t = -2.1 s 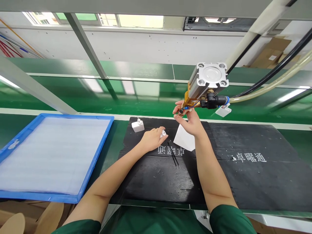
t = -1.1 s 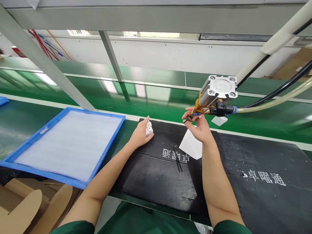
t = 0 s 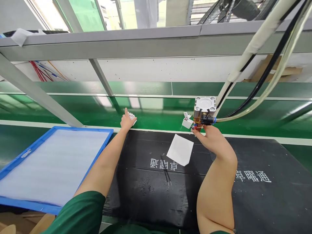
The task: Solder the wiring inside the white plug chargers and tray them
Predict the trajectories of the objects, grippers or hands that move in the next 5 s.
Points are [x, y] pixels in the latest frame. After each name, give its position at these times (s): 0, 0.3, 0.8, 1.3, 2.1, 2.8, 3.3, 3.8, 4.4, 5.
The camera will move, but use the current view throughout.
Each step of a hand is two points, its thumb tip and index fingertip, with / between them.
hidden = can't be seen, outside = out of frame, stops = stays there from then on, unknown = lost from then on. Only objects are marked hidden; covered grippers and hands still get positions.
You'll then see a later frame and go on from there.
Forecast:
hanging pneumatic dispenser with gold nozzle: [202, 116] [203, 119] [202, 119] [193, 114] [177, 111] [174, 116] [173, 119] [174, 131] [169, 127] [185, 109]
white plug charger: [132, 117] [49, 119] stops
white plug charger: [134, 119] [51, 121] stops
white plug charger: [187, 122] [187, 122] [177, 119] [148, 141] [138, 140] [129, 140] [133, 141] [131, 145] [131, 145] [123, 141]
left hand: [135, 117]/[124, 107] [152, 120]/[143, 107] [179, 124]/[171, 109] [155, 145]/[161, 129] [158, 145]/[157, 138] [160, 144]/[158, 137] [161, 147]/[160, 139] [162, 149]/[160, 142] [162, 149]/[159, 142] [155, 141]/[156, 137]
right hand: [193, 127]/[191, 130] [194, 129]/[192, 131] [192, 130]/[190, 132] [181, 130]/[179, 132] [150, 140]/[151, 120] [148, 135]/[151, 121] [145, 143]/[149, 124] [142, 150]/[145, 128] [144, 150]/[146, 125] [161, 133]/[161, 117]

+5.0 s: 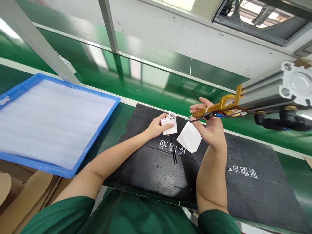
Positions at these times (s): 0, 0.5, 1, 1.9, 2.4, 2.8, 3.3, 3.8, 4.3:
hanging pneumatic dispenser with gold nozzle: [246, 99] [244, 99] [241, 98] [240, 96] stops
left hand: [174, 125]/[172, 120] [171, 132]/[170, 125] [174, 130]/[173, 122] [176, 134]/[175, 128] [176, 133]/[174, 128] [176, 135]/[174, 130] [175, 135]/[174, 131] [172, 134]/[173, 128] [174, 131]/[171, 123]
right hand: [190, 119]/[198, 99] [194, 118]/[194, 112] stops

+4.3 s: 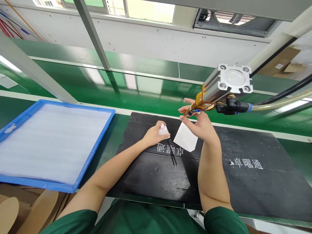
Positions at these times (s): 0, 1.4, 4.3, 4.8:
hanging pneumatic dispenser with gold nozzle: [214, 92] [226, 94] [228, 94] [244, 96]
white plug charger: [163, 130] [138, 101] [77, 90] [77, 90]
left hand: [169, 133]/[166, 126] [139, 105]/[134, 95] unknown
right hand: [180, 116]/[180, 112] [189, 116]/[188, 116] [198, 114]/[199, 111] [184, 139]/[183, 130]

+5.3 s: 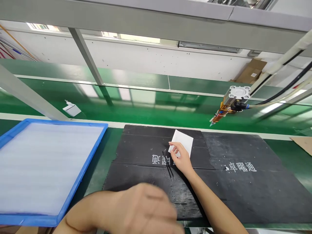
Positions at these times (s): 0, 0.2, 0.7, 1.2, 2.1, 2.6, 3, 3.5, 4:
left hand: [171, 227]/[175, 213] [174, 163]/[171, 164] [161, 151]/[163, 150] [166, 158]/[159, 157] [160, 147]/[161, 150] [161, 150]/[164, 146] stops
right hand: [173, 150]/[168, 144] [171, 152]/[165, 146] [167, 155]/[160, 148] [163, 148]/[158, 143] stops

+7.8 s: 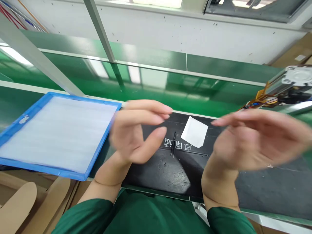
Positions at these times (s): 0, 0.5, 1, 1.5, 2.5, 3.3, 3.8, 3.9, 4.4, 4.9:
white plug charger: [248, 104] [248, 104] [248, 104] [248, 104] [248, 104] [248, 104] [192, 100] [186, 101] [152, 132] [170, 128]
left hand: [170, 124]/[179, 115] [168, 137]/[171, 136] [168, 135]/[170, 136] [169, 138]/[172, 137] [169, 138]/[172, 138] [169, 137]/[172, 137] [169, 136]/[172, 136] [168, 134]/[173, 130] [172, 134]/[170, 117] [168, 128]/[169, 118]
right hand: [220, 119]/[233, 106] [179, 131]/[175, 127] [175, 135]/[168, 132] [175, 136]/[168, 132] [175, 136]/[167, 132] [193, 121]/[188, 116] [191, 102]/[195, 96] [186, 104]/[189, 99] [165, 138]/[163, 122] [167, 135]/[171, 122]

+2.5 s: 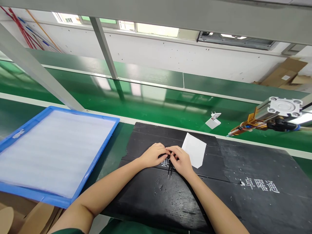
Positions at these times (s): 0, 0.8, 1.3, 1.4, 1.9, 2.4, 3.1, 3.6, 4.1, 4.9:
hanging pneumatic dispenser with gold nozzle: [262, 117] [262, 117] [262, 117] [262, 117] [262, 117] [262, 117] [259, 119] [209, 108] [204, 136] [192, 153]
white plug charger: [213, 122] [213, 122] [191, 117] [186, 118] [154, 151] [166, 148] [158, 144] [158, 141] [157, 142] [160, 145]
left hand: [167, 155]/[170, 155] [167, 154]/[170, 155] [166, 153]/[170, 153] [166, 151]/[171, 147] [169, 152]/[168, 133] [165, 146]/[167, 134] [166, 148]/[165, 135] [164, 144]/[163, 136] [166, 145]/[163, 138] [169, 150]/[167, 142]
right hand: [173, 154]/[165, 149] [190, 138]/[186, 132] [189, 118]/[192, 112] [184, 119]/[186, 115] [162, 155]/[160, 139] [164, 153]/[168, 139] [231, 136]/[251, 129] [172, 134]/[177, 119] [164, 148]/[172, 130] [160, 160]/[167, 140]

